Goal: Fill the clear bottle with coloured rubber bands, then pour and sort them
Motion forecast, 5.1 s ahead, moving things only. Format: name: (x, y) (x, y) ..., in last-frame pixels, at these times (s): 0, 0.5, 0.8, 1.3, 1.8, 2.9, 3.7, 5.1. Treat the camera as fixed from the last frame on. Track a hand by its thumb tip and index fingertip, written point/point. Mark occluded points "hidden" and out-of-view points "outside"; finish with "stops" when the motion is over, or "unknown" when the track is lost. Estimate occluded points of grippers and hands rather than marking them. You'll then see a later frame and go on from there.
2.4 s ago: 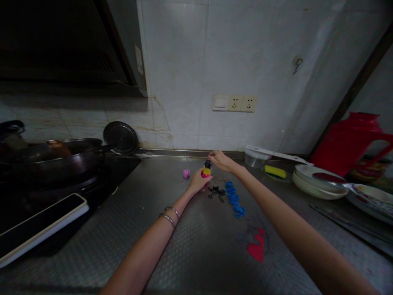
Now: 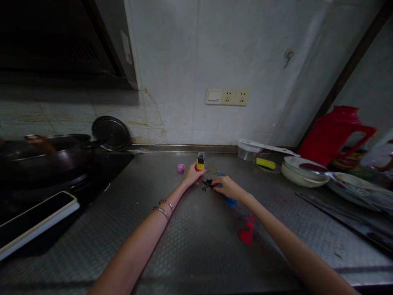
bunch of black rubber bands: (215, 186) (213, 184) (210, 168) (201, 153) (201, 157) hidden hidden hidden
bunch of black rubber bands: hidden hidden (208, 183) (208, 183) (208, 183) (210, 186) (210, 182) (205, 151)
right hand: (215, 188)/(210, 186) (214, 187)/(210, 187) (214, 170)/(209, 169) (205, 152)/(200, 152) (199, 151)/(203, 158) (205, 191)/(204, 183) (211, 185)/(206, 182) (207, 152)/(205, 150)

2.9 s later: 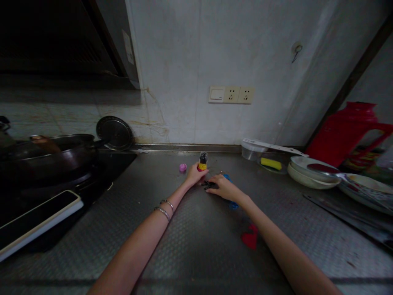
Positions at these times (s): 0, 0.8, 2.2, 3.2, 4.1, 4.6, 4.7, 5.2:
bunch of black rubber bands: (212, 186) (212, 182) (207, 151) hidden hidden hidden hidden hidden
bunch of black rubber bands: hidden hidden hidden hidden (210, 169) (210, 170) (210, 170) (209, 151)
right hand: (208, 191)/(206, 183) (213, 185)/(209, 182) (210, 152)/(207, 150) (219, 182)/(212, 179) (210, 174)/(208, 168) (213, 174)/(208, 169) (212, 174)/(208, 170) (212, 154)/(210, 152)

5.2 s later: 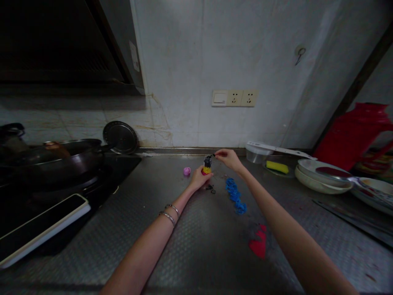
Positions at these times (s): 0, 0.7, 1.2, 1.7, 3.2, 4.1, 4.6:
bunch of black rubber bands: (210, 188) (210, 188) (210, 188) (210, 188) (213, 178) (208, 158) hidden
right hand: (216, 157)/(214, 156) (208, 153)/(209, 157) (203, 155)/(209, 162) (214, 178)/(213, 176) (215, 180)/(211, 178) (209, 157)/(208, 158) (202, 149)/(208, 162)

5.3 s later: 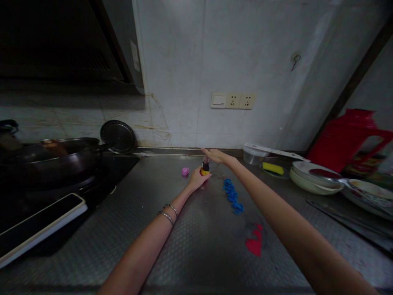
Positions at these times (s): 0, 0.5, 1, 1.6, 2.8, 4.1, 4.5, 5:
bunch of blue rubber bands: (237, 206) (237, 206) (237, 206) (235, 200) (229, 179) (205, 158) stops
right hand: (200, 149)/(205, 164) (228, 168)/(223, 167) (243, 218)/(237, 200) (238, 205)/(234, 195) (232, 180)/(229, 179) (208, 158)/(206, 156) (205, 154)/(207, 160) (207, 150)/(207, 157)

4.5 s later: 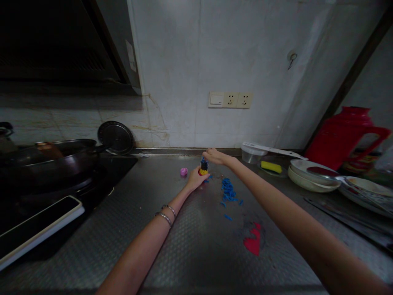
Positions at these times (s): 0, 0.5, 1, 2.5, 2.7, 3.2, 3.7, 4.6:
left hand: (209, 175)/(206, 170) (209, 175)/(206, 170) (209, 176)/(205, 167) (209, 183)/(210, 186) (209, 182)/(210, 184) (210, 182)/(212, 186) (204, 153)/(205, 153) (208, 172)/(199, 160)
right hand: (203, 154)/(205, 160) (204, 150)/(205, 157) (220, 162)/(216, 165) (232, 179)/(230, 185) (230, 179)/(229, 185) (230, 179)/(229, 186) (231, 179)/(229, 185) (224, 180)/(218, 178)

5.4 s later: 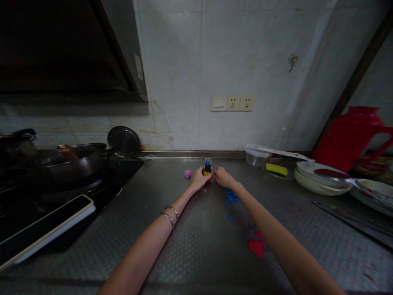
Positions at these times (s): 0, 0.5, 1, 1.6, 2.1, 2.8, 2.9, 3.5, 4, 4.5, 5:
bunch of blue rubber bands: (231, 195) (231, 195) (231, 195) (231, 195) (231, 195) (231, 188) (230, 187) (229, 184) (234, 179) (219, 159) (207, 158)
right hand: (214, 175)/(213, 177) (208, 157)/(207, 158) (204, 154)/(207, 161) (223, 154)/(221, 162) (232, 183)/(229, 183) (234, 193)/(230, 184) (234, 191)/(230, 184) (233, 186)/(229, 186) (237, 181)/(234, 179) (222, 160)/(219, 159) (210, 159)/(207, 159)

